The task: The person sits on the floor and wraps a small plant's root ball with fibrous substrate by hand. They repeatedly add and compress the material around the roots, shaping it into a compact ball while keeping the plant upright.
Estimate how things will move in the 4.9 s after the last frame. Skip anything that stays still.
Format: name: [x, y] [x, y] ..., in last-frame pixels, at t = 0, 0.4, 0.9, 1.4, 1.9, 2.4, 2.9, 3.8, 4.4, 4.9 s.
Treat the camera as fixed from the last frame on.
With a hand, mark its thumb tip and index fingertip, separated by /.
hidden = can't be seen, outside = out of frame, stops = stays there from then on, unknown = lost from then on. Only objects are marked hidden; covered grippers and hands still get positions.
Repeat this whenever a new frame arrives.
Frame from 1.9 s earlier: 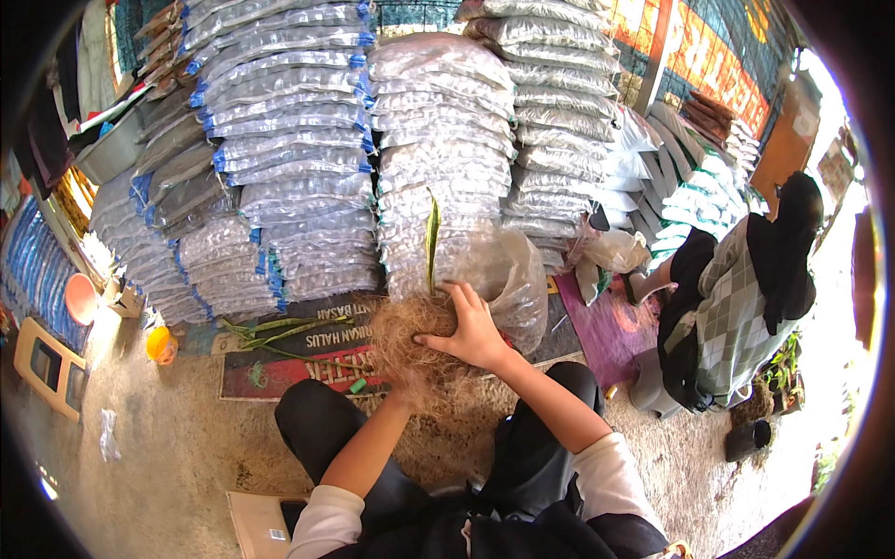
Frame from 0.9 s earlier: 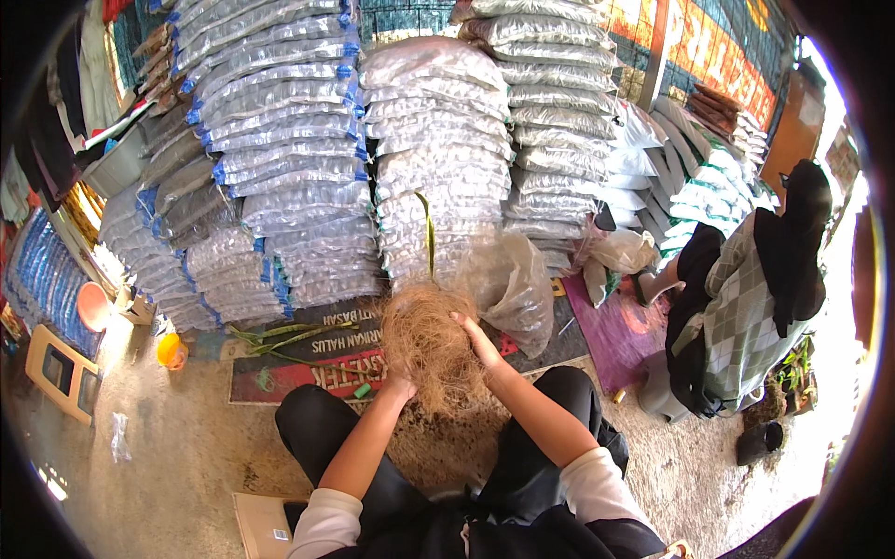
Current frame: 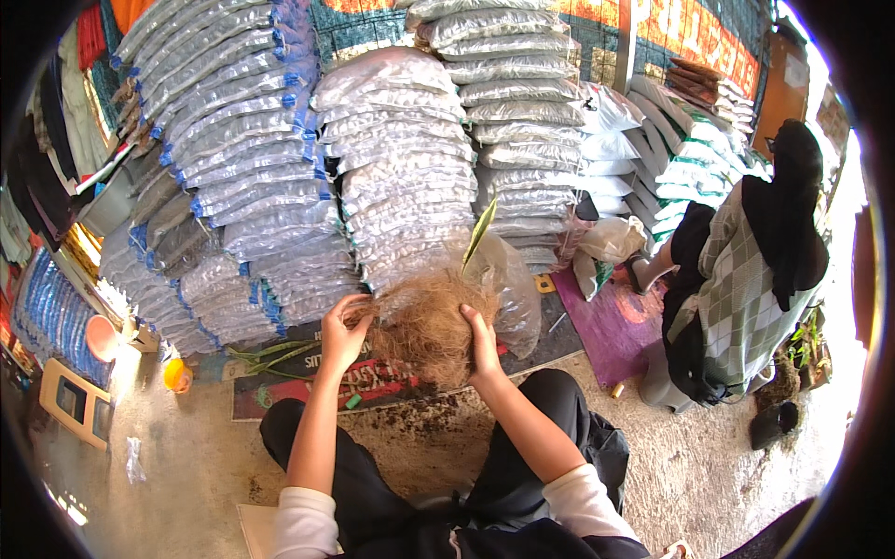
snake plant with coconut fiber root ball: [434, 327] [437, 328] [439, 322] [413, 341] [384, 349] [369, 339] [377, 350] [362, 338] [353, 336] [363, 340]
left hand: [379, 322]/[373, 296] [418, 355]/[405, 303] [418, 310]/[415, 292] [393, 338]/[396, 328] [354, 332]/[384, 322] [342, 324]/[368, 318] [355, 334]/[379, 326] [323, 325]/[349, 314] [318, 325]/[344, 312] [346, 331]/[370, 323]
right hand: [464, 309]/[463, 301] [452, 311]/[468, 301] [427, 328]/[447, 303] [402, 354]/[425, 322] [385, 338]/[410, 311] [405, 340]/[409, 312] [357, 353]/[365, 321] [401, 388]/[427, 326] [415, 456]/[389, 443] [377, 391]/[339, 379]

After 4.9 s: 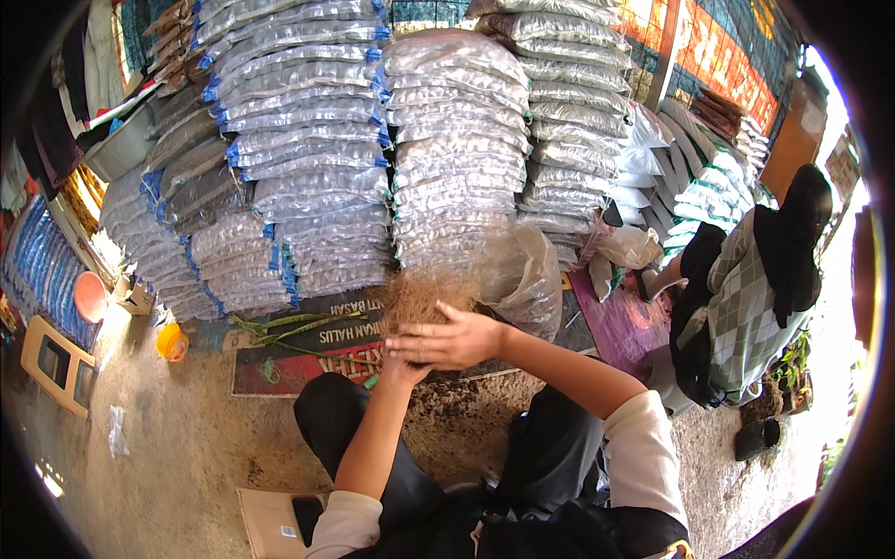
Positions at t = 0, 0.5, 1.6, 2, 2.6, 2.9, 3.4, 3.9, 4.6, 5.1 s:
snake plant with coconut fiber root ball: [420, 316] [427, 320] [442, 314] [446, 321] [454, 326] [455, 327] [462, 326] [472, 313] [460, 320] [459, 327]
left hand: [396, 306]/[424, 300] [392, 306]/[427, 295] [424, 308]/[437, 301] [427, 308]/[420, 308] [448, 318]/[408, 318] [432, 317]/[426, 315] [433, 307]/[421, 298] [464, 319]/[436, 291] [455, 316]/[436, 312] [461, 320]/[444, 313]
right hand: [433, 370]/[399, 355] [433, 354]/[417, 315] [438, 344]/[449, 279] [487, 300]/[497, 279] [501, 289]/[514, 267] [465, 318]/[467, 303] [466, 324]/[470, 295] [473, 317]/[482, 292] [474, 315]/[488, 289] [500, 289]/[506, 281]

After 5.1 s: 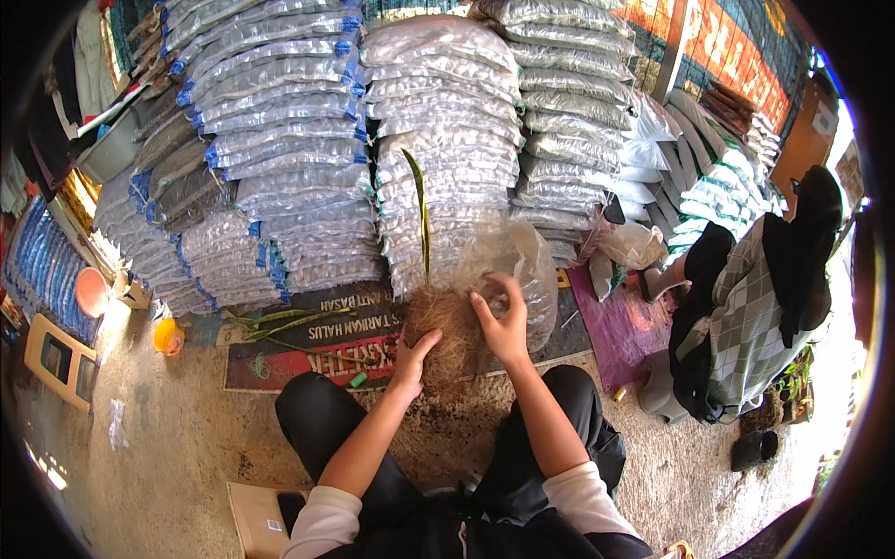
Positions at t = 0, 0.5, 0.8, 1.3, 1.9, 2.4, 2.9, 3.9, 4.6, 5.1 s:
snake plant with coconut fiber root ball: [438, 333] [432, 330] [430, 329] [438, 326] [458, 322] [451, 335] [427, 338] [436, 346] [446, 345] [435, 349]
left hand: [437, 327]/[424, 317] [415, 320]/[421, 313] [394, 320]/[410, 314] [398, 306]/[386, 293] [451, 304]/[434, 274] [417, 323]/[439, 313] [404, 323]/[424, 318] [402, 315]/[409, 307] [440, 330]/[437, 318] [413, 320]/[432, 319]
right hand: [478, 297]/[486, 288] [429, 334]/[446, 287] [425, 339]/[440, 294] [437, 324]/[454, 295] [444, 331]/[466, 291] [445, 341]/[476, 288] [420, 322]/[447, 265] [437, 344]/[443, 307] [439, 349]/[463, 295] [441, 340]/[458, 292]

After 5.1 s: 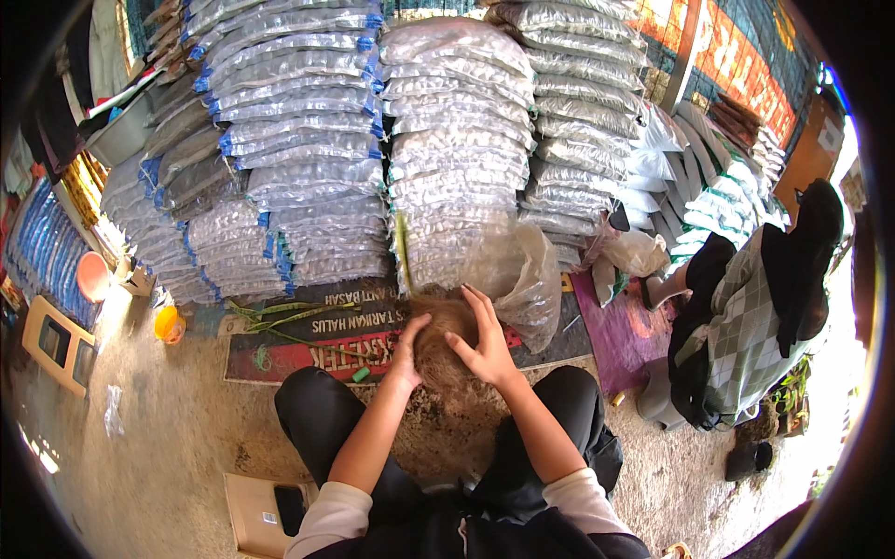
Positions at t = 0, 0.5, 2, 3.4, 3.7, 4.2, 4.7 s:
snake plant with coconut fiber root ball: [442, 344] [407, 330] [431, 319] [438, 317] [444, 325] [410, 312] [423, 318]
left hand: [420, 315]/[438, 315] [374, 306]/[404, 296] [395, 308]/[422, 298] [400, 309]/[424, 306] [405, 317]/[430, 310] [370, 309]/[404, 298] [388, 313]/[424, 302]
right hand: [449, 335]/[467, 288] [406, 382]/[425, 321] [421, 354]/[404, 317] [470, 324]/[481, 298] [421, 353]/[421, 306] [453, 340]/[461, 312] [421, 370]/[401, 328]

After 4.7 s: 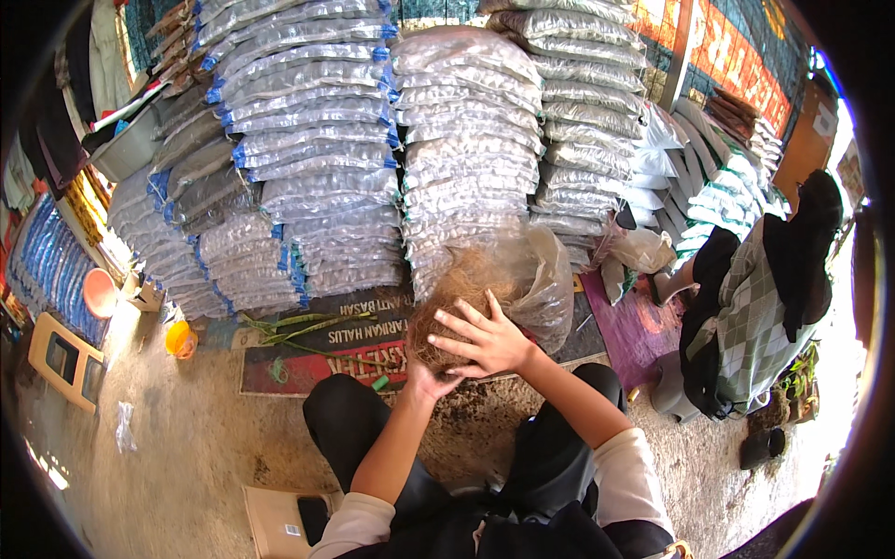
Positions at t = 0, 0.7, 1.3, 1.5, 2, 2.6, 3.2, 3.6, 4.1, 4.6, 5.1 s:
snake plant with coconut fiber root ball: [449, 323] [452, 328] [467, 326] [463, 331] [459, 331] [486, 310] [459, 333] [465, 334] [455, 333] [464, 330] [484, 335]
left hand: [413, 319]/[448, 307] [415, 319]/[443, 307] [437, 323]/[458, 311] [439, 322]/[455, 311] [422, 323]/[437, 312] [449, 324]/[425, 301] [436, 320]/[445, 315] [431, 313]/[449, 308] [423, 319]/[434, 309] [424, 315]/[447, 307] [474, 319]/[457, 290]
right hand: [449, 374]/[429, 333] [464, 352]/[466, 317] [454, 368]/[450, 300] [461, 370]/[469, 292] [459, 358]/[475, 299] [474, 330]/[510, 290] [480, 313]/[494, 276] [487, 298]/[498, 291] [440, 343]/[452, 294] [464, 348]/[480, 302] [467, 350]/[488, 307]

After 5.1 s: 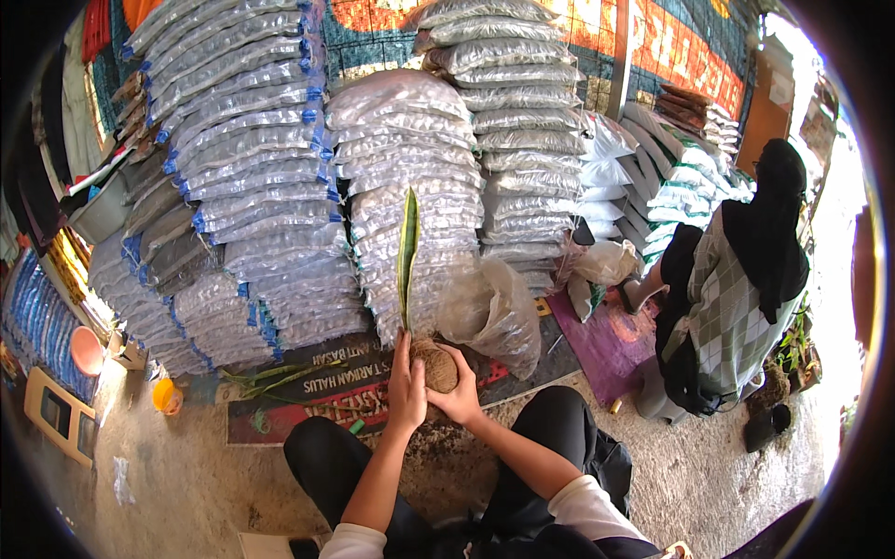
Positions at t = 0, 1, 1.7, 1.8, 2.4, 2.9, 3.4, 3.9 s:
snake plant with coconut fiber root ball: [435, 373] [434, 372] [426, 382] [426, 382] [402, 372] [398, 373] [403, 376] [407, 375]
left hand: [421, 359]/[404, 333] [413, 363]/[422, 354] [416, 368]/[414, 356] [413, 367]/[419, 359] [355, 359]/[387, 345] [363, 360]/[395, 342] stops
right hand: [419, 388]/[437, 345] [423, 382]/[444, 343] [418, 375]/[424, 348] [423, 366]/[429, 345] [458, 368]/[460, 344] [413, 398]/[416, 353] [403, 395]/[404, 348] [419, 390]/[420, 332]

